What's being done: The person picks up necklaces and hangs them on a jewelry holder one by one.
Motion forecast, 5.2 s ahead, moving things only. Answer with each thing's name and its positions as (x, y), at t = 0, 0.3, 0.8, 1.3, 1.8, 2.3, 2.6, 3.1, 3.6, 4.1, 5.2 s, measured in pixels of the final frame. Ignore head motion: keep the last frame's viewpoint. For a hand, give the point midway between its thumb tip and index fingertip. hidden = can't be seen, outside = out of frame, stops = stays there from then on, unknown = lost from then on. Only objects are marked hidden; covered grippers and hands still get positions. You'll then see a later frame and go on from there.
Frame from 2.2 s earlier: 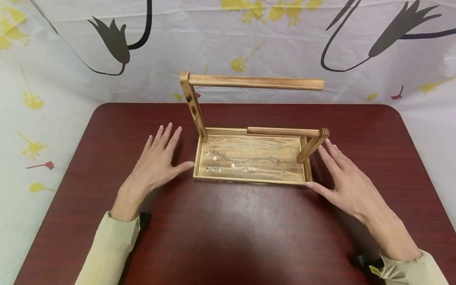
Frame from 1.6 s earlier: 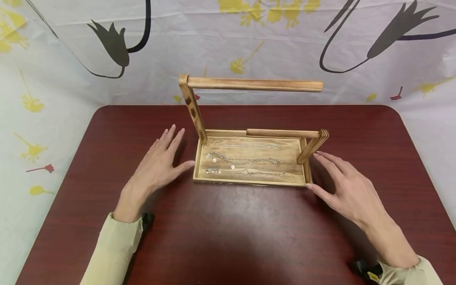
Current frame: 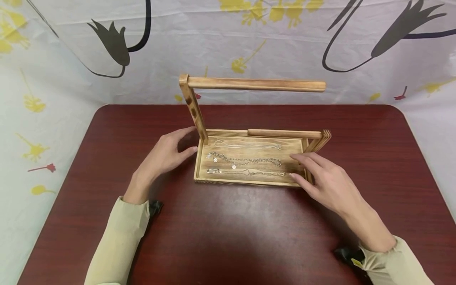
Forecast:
right hand: (295, 165) (291, 164) (280, 166) (273, 170) (267, 171) (262, 171) (261, 171) (257, 171) stops

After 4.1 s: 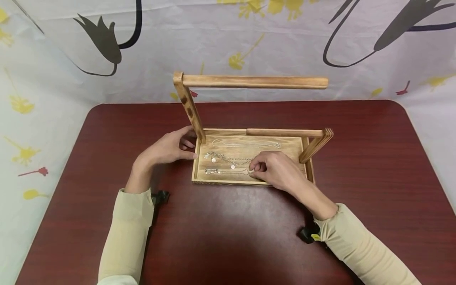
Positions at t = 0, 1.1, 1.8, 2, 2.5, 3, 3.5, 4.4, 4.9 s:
thin silver necklace with metal pendant: (244, 171) (243, 171) (243, 171) (243, 171) (244, 170) (245, 169) (248, 168) (257, 168) (267, 163)
right hand: (255, 172) (255, 170) (254, 171) (255, 171) (256, 170) (257, 170) (260, 167) (268, 165) (279, 158)

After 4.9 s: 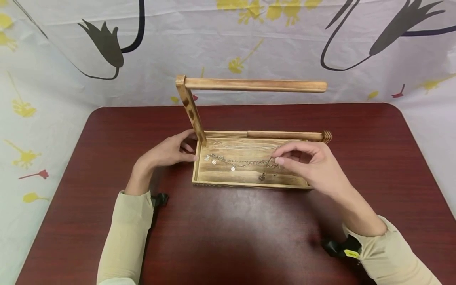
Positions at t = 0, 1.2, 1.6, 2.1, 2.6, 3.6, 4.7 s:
thin silver necklace with metal pendant: (268, 164) (285, 156) (296, 156) (305, 155) (318, 153) (336, 148) (347, 137)
right hand: (279, 159) (303, 153) (313, 150) (324, 150) (337, 146) (360, 137) (374, 121)

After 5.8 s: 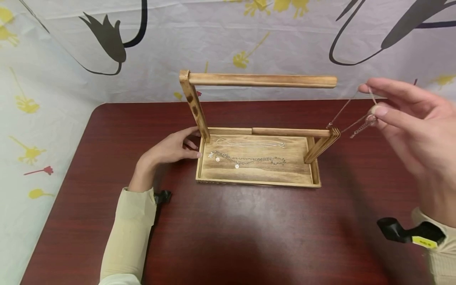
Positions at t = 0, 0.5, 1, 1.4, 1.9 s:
thin silver necklace with metal pendant: (353, 113) (345, 105) (329, 100) (326, 99) (311, 100)
right hand: (379, 96) (366, 90) (355, 81) (347, 77) (332, 79)

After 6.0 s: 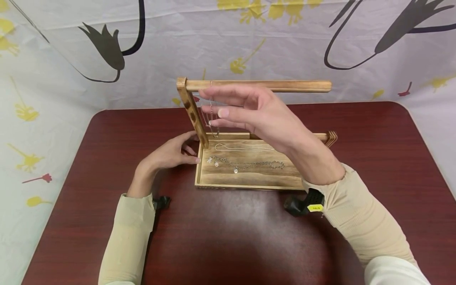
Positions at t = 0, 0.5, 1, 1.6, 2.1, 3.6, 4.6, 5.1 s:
right hand: (216, 102) (216, 111) (223, 114) (239, 116) (256, 116) (279, 146) (274, 156) (272, 156)

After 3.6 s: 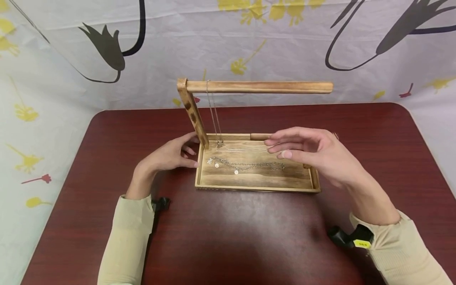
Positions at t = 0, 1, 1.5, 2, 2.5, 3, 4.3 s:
right hand: (280, 147) (275, 157) (273, 157) (272, 156) (271, 155) (268, 156) (261, 160)

